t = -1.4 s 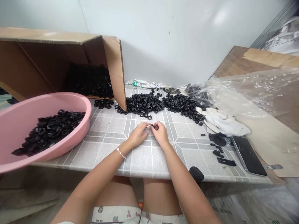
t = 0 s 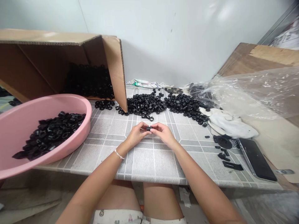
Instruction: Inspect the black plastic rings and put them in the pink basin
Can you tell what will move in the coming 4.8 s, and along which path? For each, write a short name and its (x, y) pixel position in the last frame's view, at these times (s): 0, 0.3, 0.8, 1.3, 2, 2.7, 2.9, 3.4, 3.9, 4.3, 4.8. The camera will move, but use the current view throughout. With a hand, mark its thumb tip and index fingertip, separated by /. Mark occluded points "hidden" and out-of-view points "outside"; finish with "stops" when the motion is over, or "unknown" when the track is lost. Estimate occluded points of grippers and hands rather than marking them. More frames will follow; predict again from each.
left hand: (152, 132)/(148, 129) (152, 134)/(148, 131) (152, 131)/(148, 128) (155, 136)/(151, 133) (154, 134)/(151, 132) (155, 136)/(152, 133) (155, 137)/(152, 135) (155, 136)/(152, 134) (154, 129)/(151, 132) (153, 129)/(153, 137) (156, 133)/(152, 136)
right hand: (150, 130)/(151, 128) (149, 128)/(152, 133) (155, 127)/(151, 125) (156, 126)/(155, 136) (153, 129)/(152, 133) (157, 127)/(154, 134) (153, 129)/(155, 137) (152, 129)/(155, 137) (155, 129)/(153, 134) (154, 130)/(154, 137) (152, 129)/(154, 136)

